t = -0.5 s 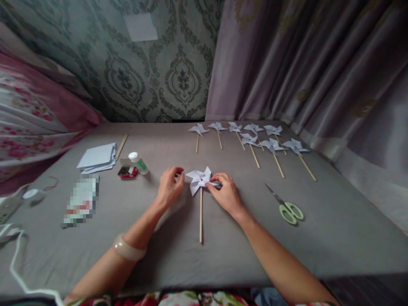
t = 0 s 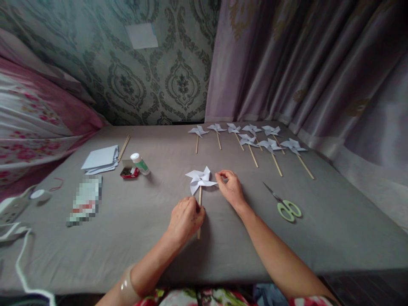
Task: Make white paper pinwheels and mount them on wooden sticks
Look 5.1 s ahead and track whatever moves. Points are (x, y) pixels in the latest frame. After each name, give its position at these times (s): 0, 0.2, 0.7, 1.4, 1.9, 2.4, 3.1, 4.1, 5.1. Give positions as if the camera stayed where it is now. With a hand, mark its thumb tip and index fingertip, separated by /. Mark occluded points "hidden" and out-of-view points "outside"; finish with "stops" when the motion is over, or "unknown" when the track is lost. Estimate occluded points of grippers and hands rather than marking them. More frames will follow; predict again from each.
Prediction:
white paper pinwheel on wooden stick: (201, 183) (203, 179) (193, 137) (189, 140) (196, 143) (196, 144) (196, 144) (186, 142) (228, 141)
left hand: (200, 207)/(198, 211) (195, 201)/(194, 206) (195, 169)/(196, 169) (195, 169)/(196, 171) (198, 171)/(199, 174) (198, 172)/(199, 175) (197, 172)/(198, 175) (195, 169)/(193, 170) (196, 170)/(193, 171)
right hand: (217, 174)/(216, 176) (218, 173)/(218, 176) (228, 155)/(223, 159) (204, 161)/(196, 162) (212, 170)/(202, 173) (212, 171)/(202, 173) (201, 210)/(190, 218) (199, 178)/(198, 178) (237, 162)/(236, 163)

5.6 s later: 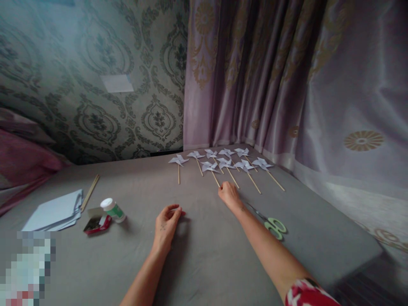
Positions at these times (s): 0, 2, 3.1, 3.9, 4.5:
white square sheet of paper: (54, 210) (54, 210) (54, 214) (87, 206) (117, 198)
left hand: (183, 206)/(180, 206) (51, 228)/(57, 219) (61, 226)/(61, 220) unknown
right hand: (221, 188)/(221, 189) (229, 213)/(230, 211) (229, 214)/(229, 212) (228, 212)/(228, 210) (276, 223)/(277, 223)

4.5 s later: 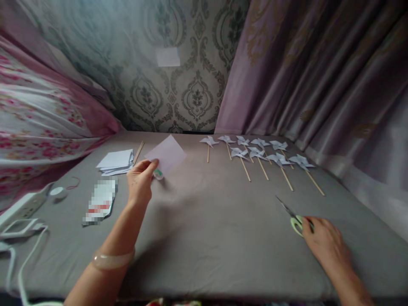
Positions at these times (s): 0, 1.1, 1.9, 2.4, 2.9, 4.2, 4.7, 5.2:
white square sheet of paper: (166, 156) (202, 189) (212, 183) (215, 155) (204, 157) (207, 163) stops
scissors with light green handles: (295, 218) hidden (276, 216) (248, 178) (229, 191) (222, 200) stops
left hand: (158, 161)/(156, 162) (195, 191)/(195, 189) (205, 182)/(202, 185) (219, 167)/(211, 170) (210, 171)/(206, 172) (213, 176)/(210, 177) stops

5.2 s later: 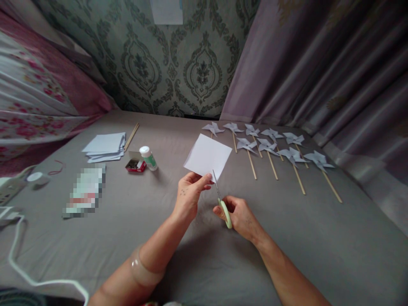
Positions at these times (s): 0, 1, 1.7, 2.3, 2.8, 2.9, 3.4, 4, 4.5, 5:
white square sheet of paper: (208, 157) (207, 156) (211, 160) (211, 160) (204, 154) (206, 154) (210, 156) (225, 176) (231, 170) (207, 152)
scissors with light green handles: (221, 202) (221, 201) (223, 199) (223, 199) (222, 202) (231, 196) (241, 187) (250, 184) (253, 186) (223, 203)
left hand: (212, 174)/(210, 174) (213, 174)/(210, 175) (216, 176)/(214, 177) (217, 176)/(214, 177) (208, 171)/(205, 172) (205, 168)/(202, 173) (211, 172)/(207, 174) (214, 177)/(214, 177) (231, 188)/(227, 190) (210, 172)/(205, 177)
right hand: (210, 210)/(222, 212) (211, 206)/(220, 213) (212, 203)/(220, 211) (212, 203)/(221, 212) (211, 208)/(219, 212) (220, 196)/(225, 203) (231, 186)/(231, 195) (236, 186)/(243, 196) (238, 185)/(239, 192) (211, 210)/(219, 212)

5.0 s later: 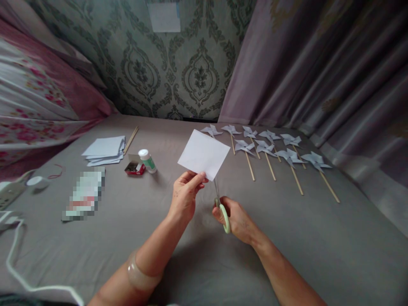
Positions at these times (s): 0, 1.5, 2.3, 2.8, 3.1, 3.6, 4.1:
white square sheet of paper: (204, 155) (206, 157) (210, 160) (211, 161) (210, 161) (210, 161) (206, 157)
scissors with light green handles: (221, 205) (221, 204) (223, 202) (223, 202) (223, 202) (223, 202) (245, 188)
left hand: (207, 174)/(203, 179) (210, 176)/(207, 179) (214, 179)/(212, 181) (214, 180)/(212, 182) (215, 180)/(212, 182) (214, 179)/(213, 181) (201, 172)/(198, 174)
right hand: (209, 211)/(217, 214) (210, 207)/(221, 216) (212, 205)/(222, 214) (213, 205)/(224, 214) (213, 204)/(223, 214) (213, 205)/(224, 214) (234, 186)/(235, 194)

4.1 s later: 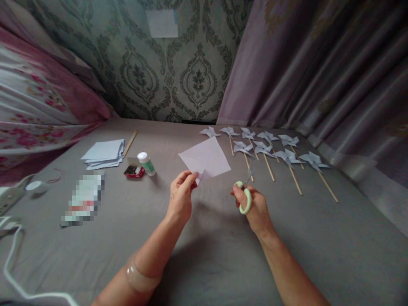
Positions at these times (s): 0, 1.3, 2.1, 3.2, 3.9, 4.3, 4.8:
white square sheet of paper: (205, 159) (229, 176) (211, 152) (214, 160) stops
scissors with light green handles: (244, 189) (251, 189) (220, 194) (225, 200) (224, 199) stops
left hand: (199, 174)/(197, 176) (229, 195)/(227, 193) (217, 172)/(211, 174) (218, 178)/(214, 179) stops
right hand: (233, 188)/(234, 196) (238, 187)/(238, 190) (210, 197)/(215, 205) (214, 204)/(222, 211) (213, 202)/(223, 211) (213, 201)/(224, 210) (215, 200)/(224, 209)

